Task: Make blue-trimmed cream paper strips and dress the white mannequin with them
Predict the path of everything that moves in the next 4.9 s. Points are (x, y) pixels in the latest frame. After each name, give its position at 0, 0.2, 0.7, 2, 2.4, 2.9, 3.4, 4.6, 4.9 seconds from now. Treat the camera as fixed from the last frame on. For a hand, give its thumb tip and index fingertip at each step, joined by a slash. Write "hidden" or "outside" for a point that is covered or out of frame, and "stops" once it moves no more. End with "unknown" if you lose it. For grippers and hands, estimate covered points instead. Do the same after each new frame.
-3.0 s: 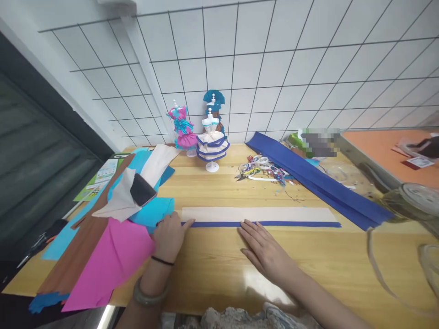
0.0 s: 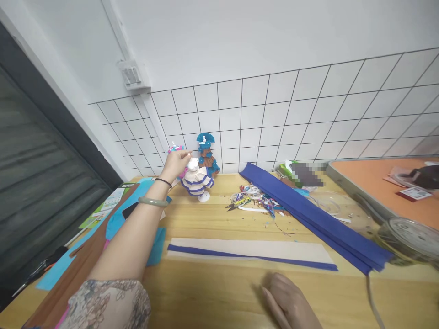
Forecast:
white mannequin in cream and blue skirt: (198, 178) (198, 183) (201, 189) stops
left hand: (192, 156)/(193, 152) (193, 157)/(195, 153) (198, 164)/(199, 158) (205, 210)/(208, 206) (224, 253)/(224, 249) (220, 253)/(222, 252) (211, 252)/(215, 259) (207, 258)/(211, 259) (207, 257)/(211, 259)
right hand: (266, 290)/(268, 305) (265, 291)/(270, 309) (264, 290)/(270, 309) (281, 268)/(277, 269) (276, 255)/(272, 253) (280, 259)/(277, 262) (291, 264)/(285, 262) (309, 272)/(300, 266) (309, 271)/(300, 266)

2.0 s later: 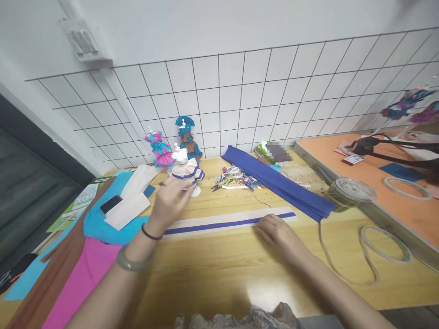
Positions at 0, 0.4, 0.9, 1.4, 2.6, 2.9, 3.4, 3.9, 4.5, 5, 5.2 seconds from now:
left hand: (190, 189)/(192, 186) (211, 227)/(211, 224) (208, 228)/(210, 227) (200, 228)/(204, 233) (197, 234)/(200, 235) (196, 233)/(200, 235) (178, 239)/(183, 238) (169, 243)/(174, 241) (156, 254)/(168, 243) (151, 253)/(167, 243) (166, 247)/(174, 241)
right hand: (259, 229)/(256, 231) (255, 220)/(252, 220) (259, 223)/(256, 226) (267, 225)/(263, 225) (280, 228)/(273, 226) stops

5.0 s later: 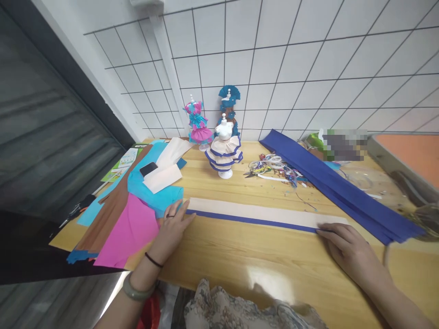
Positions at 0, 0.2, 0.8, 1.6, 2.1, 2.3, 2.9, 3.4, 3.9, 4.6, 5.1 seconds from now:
left hand: (180, 220)/(195, 216) (195, 219)/(202, 216) (303, 272)/(290, 232) (303, 269)/(289, 232) (302, 270)/(289, 231) (289, 264)/(277, 226) (222, 239)/(216, 211) (215, 237)/(211, 210) stops
right hand: (326, 240)/(317, 235) (325, 239)/(317, 234) (334, 235)/(321, 228) (328, 246)/(327, 228) (334, 246)/(336, 232) (333, 247)/(337, 233) (334, 251)/(336, 236) (333, 250)/(336, 235) stops

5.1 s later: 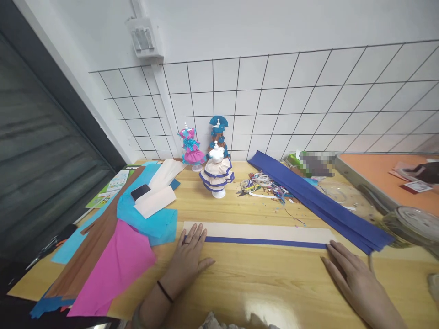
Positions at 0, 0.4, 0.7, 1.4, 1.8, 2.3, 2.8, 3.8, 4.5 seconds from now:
left hand: (212, 260)/(207, 232) (210, 259)/(207, 231) (211, 259)/(207, 231) (210, 257)/(207, 231) (209, 253)/(207, 231) (200, 254)/(197, 231) (226, 272)/(226, 246) (253, 278)/(259, 268) (258, 277)/(264, 269)
right hand: (325, 264)/(326, 248) (325, 263)/(327, 248) (325, 262)/(327, 247) (348, 256)/(345, 243) (335, 244)/(325, 235) (283, 253)/(270, 242) (385, 273)/(380, 270) (391, 272)/(392, 268) (386, 273)/(381, 264)

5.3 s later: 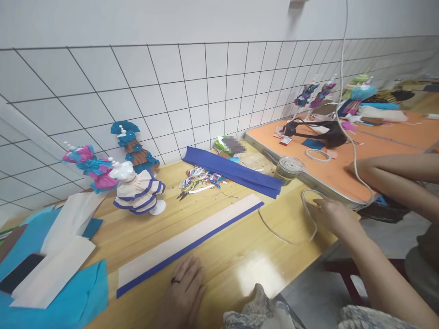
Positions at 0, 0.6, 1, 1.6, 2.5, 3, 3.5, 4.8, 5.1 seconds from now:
roll of thin white tape: (315, 201) (286, 201) (218, 180) (198, 191) (200, 194) hidden hidden (204, 199) (204, 199)
yellow and black scissors: (185, 194) (185, 194) (185, 194) (185, 194) (185, 194) (185, 194) hidden (164, 250) (156, 248)
left hand: (199, 283)/(204, 270) (248, 287)/(232, 233) (211, 266)/(217, 237) (141, 274)/(155, 267) (139, 262)/(147, 264) (152, 239)/(158, 242) (159, 223)/(159, 230) (156, 225)/(155, 233) (155, 226)/(151, 235)
right hand: (311, 206)/(310, 208) (281, 217)/(282, 216) (206, 201)/(215, 201) (197, 206)/(194, 202) (205, 205)/(204, 205) unknown

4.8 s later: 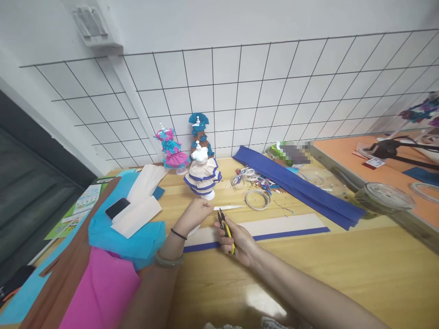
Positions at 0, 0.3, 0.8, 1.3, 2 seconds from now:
yellow and black scissors: (227, 231) (223, 226) (225, 236) (279, 192) (285, 202)
left hand: (214, 207)/(211, 214) (213, 208)/(208, 214) (197, 201)/(196, 208) (179, 190)/(182, 189) (194, 209)/(196, 210)
right hand: (224, 215)/(217, 225) (219, 209)/(215, 220) (224, 215)/(215, 228) (282, 198)/(281, 189) (256, 249)/(248, 240)

